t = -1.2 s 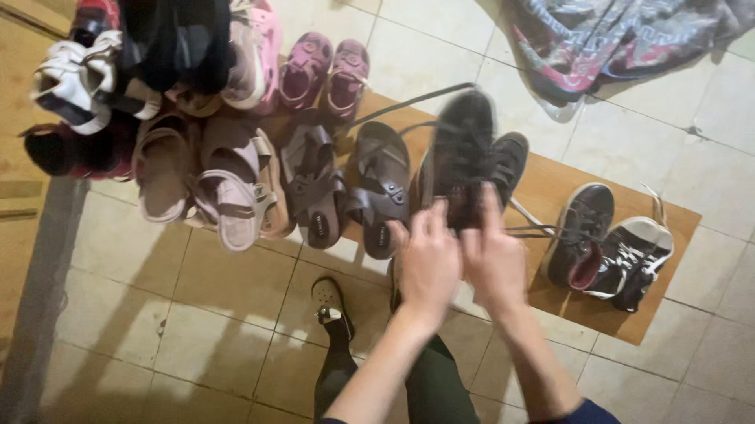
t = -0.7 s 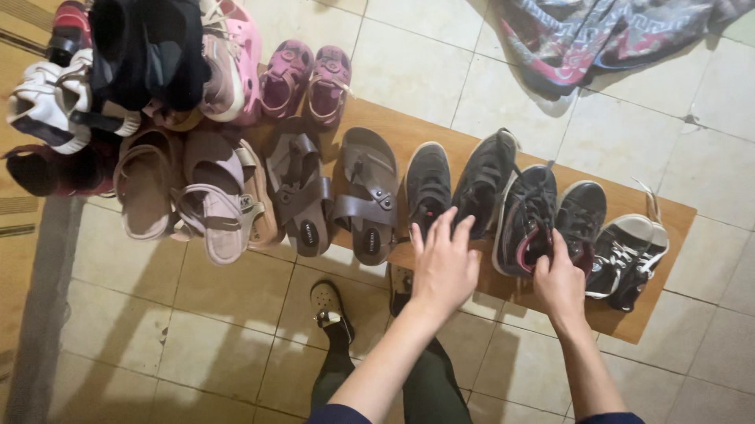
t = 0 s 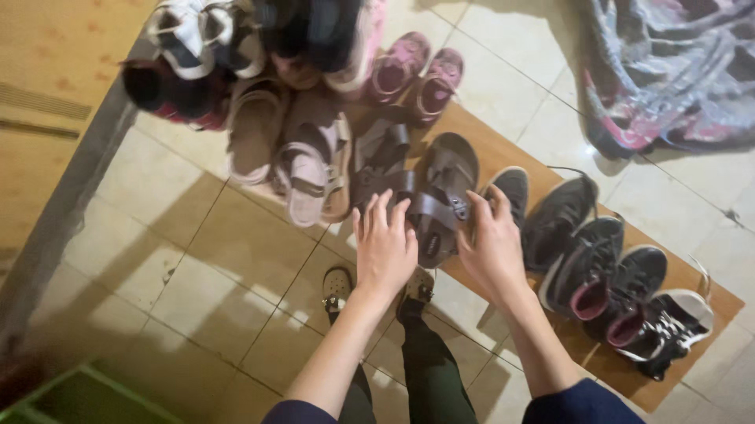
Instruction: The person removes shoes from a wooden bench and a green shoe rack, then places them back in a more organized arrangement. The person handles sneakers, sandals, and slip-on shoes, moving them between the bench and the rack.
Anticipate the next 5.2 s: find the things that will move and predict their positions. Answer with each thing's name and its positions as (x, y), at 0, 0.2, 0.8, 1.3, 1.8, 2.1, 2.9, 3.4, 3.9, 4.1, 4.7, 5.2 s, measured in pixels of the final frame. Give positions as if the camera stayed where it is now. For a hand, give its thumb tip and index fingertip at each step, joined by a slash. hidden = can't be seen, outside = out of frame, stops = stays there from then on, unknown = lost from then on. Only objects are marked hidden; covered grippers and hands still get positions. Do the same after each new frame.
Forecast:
mauve pointed slingback shoe: (256, 127) (256, 127) (263, 103) (241, 114) (198, 148) (38, 158) hidden hidden hidden hidden outside outside
left hand: (411, 232)/(404, 200) (356, 205)/(343, 169) (287, 151)/(251, 113) (270, 155)/(230, 128) (239, 199)/(198, 172) (163, 251)/(43, 220) unknown
right hand: (460, 227)/(473, 192) (387, 212)/(395, 177) (293, 193)/(281, 149) (287, 179)/(282, 135) (238, 192)/(232, 142) (132, 220)/(126, 122) unknown

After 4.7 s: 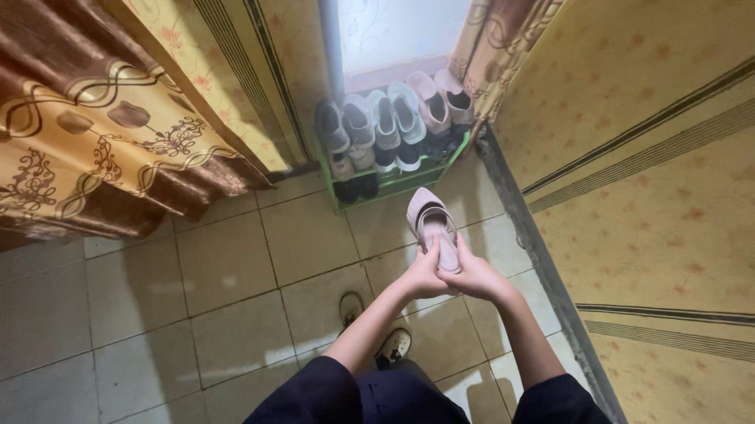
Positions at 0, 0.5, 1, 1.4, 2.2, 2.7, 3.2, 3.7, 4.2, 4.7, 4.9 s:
mauve pointed slingback shoe: (433, 227) (401, 222) (383, 228) (379, 217) (385, 206) (383, 205) hidden hidden hidden hidden hidden
left hand: (458, 292)/(429, 230) (417, 283)/(405, 233) (395, 284)/(388, 242) (380, 273)/(374, 237) (370, 251)/(363, 226) (379, 256)/(383, 232) (441, 267)/(459, 236) (577, 381)/(647, 368) outside outside outside
right hand: (438, 272)/(462, 230) (401, 260)/(423, 237) (383, 260)/(404, 239) (377, 243)/(396, 224) (379, 211)/(390, 194) (388, 246)/(394, 231) (459, 263)/(470, 246) (610, 420)/outside outside outside outside

